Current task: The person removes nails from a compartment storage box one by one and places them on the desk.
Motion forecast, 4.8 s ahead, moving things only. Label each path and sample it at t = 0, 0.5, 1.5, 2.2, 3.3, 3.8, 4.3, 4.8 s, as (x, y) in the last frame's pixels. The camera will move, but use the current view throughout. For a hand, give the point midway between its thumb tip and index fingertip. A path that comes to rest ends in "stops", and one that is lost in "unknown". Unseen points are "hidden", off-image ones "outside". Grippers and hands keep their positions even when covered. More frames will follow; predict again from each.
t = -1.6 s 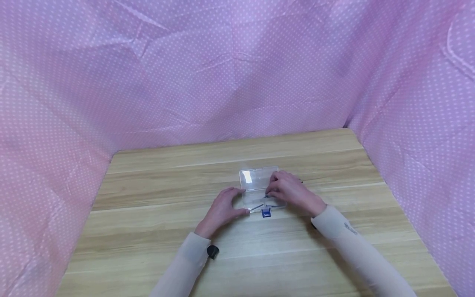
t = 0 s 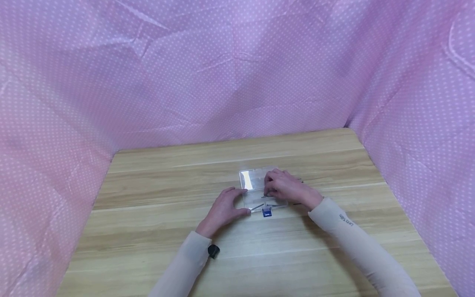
metal nail: (267, 196) (268, 197) (269, 199) (269, 191) (280, 177) (285, 173) stops
right hand: (266, 197) (266, 196) (268, 202) (268, 194) (276, 179) (283, 175) (287, 172) (287, 173)

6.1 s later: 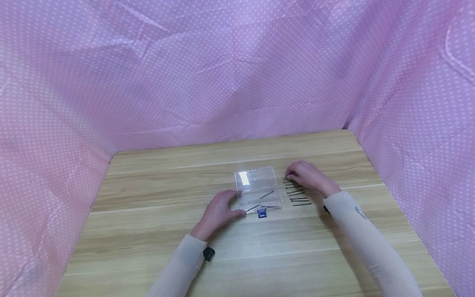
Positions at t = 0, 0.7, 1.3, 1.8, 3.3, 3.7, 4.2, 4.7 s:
right hand: (287, 178) (286, 179) (287, 174) (282, 178) (268, 196) (266, 199) stops

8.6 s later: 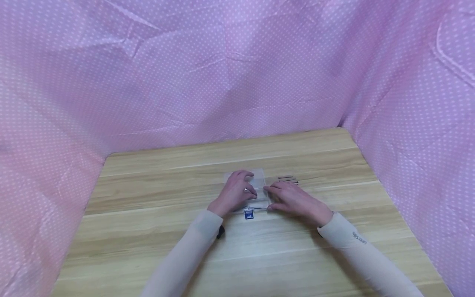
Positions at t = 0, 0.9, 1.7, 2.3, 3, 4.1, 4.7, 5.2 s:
metal nail: hidden (260, 197) hidden hidden (251, 187) (228, 186) (216, 187) (209, 189)
left hand: (255, 198) (257, 198) (263, 198) (262, 196) (254, 189) (232, 189) (219, 190) (210, 191)

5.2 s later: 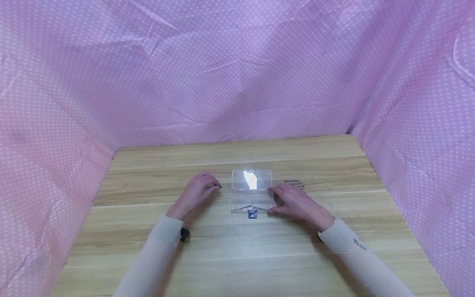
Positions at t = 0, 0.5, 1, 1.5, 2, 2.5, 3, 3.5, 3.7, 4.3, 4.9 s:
metal nail: (217, 186) (213, 190) (212, 192) (211, 192) (208, 193) stops
left hand: (217, 189) (213, 192) (213, 194) (213, 195) (214, 194) (223, 192) (232, 202) stops
right hand: (268, 203) (268, 203) (268, 203) (268, 203) (268, 203) (268, 202) (268, 202) (268, 202) (269, 203) (263, 197) (245, 206)

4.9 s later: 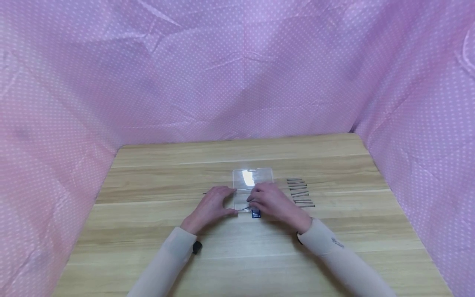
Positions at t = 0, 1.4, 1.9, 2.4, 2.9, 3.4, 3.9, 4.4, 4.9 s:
metal nail: (246, 208) (242, 209) (242, 208) (242, 208) (242, 202) (248, 200) (262, 198) (277, 197) (290, 198)
right hand: (247, 205) (239, 211) (238, 210) (238, 209) (242, 206) (246, 204) (260, 201) (276, 200) (289, 202)

